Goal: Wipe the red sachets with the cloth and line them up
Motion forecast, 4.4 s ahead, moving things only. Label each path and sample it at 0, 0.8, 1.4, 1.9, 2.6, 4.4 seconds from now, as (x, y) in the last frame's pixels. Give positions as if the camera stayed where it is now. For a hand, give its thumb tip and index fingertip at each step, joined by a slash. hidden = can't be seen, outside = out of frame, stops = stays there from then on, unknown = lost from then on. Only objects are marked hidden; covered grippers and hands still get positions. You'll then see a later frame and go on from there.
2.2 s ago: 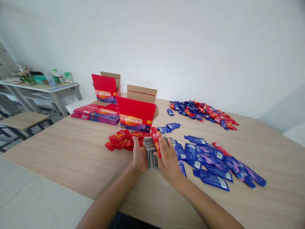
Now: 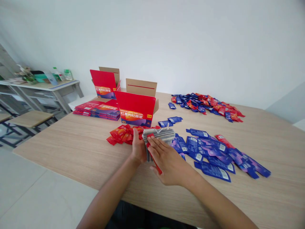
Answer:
grey striped cloth: (153, 139) (150, 146) (150, 144) (150, 144) (154, 150) (157, 152)
red sachet: (154, 156) (158, 140) (159, 143) (154, 146) (160, 143) (165, 150)
left hand: (136, 129)/(160, 131) (151, 133)/(158, 133) (157, 135)/(157, 134) (148, 132)/(161, 133) (143, 132)/(165, 134) (149, 136)/(164, 140)
right hand: (152, 168)/(147, 148) (164, 141)/(159, 135) (159, 143)/(157, 136) (153, 153)/(154, 138) (162, 147)/(154, 140) (164, 143)/(159, 141)

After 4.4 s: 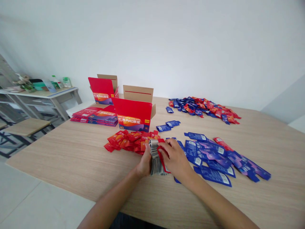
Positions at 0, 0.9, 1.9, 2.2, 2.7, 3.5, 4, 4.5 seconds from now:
grey striped cloth: (155, 158) (157, 162) (159, 163) (160, 164) (158, 160) (149, 151) (151, 156) (149, 152)
red sachet: (163, 156) (163, 156) (170, 143) (167, 141) (162, 142) (153, 153) (155, 157) (156, 154)
right hand: (162, 148)/(157, 146) (159, 149)/(157, 148) (168, 144)/(163, 139) (162, 145)/(161, 139) (156, 151)/(160, 138) (147, 175)/(149, 148) (150, 179)/(150, 146) (150, 177)/(149, 148)

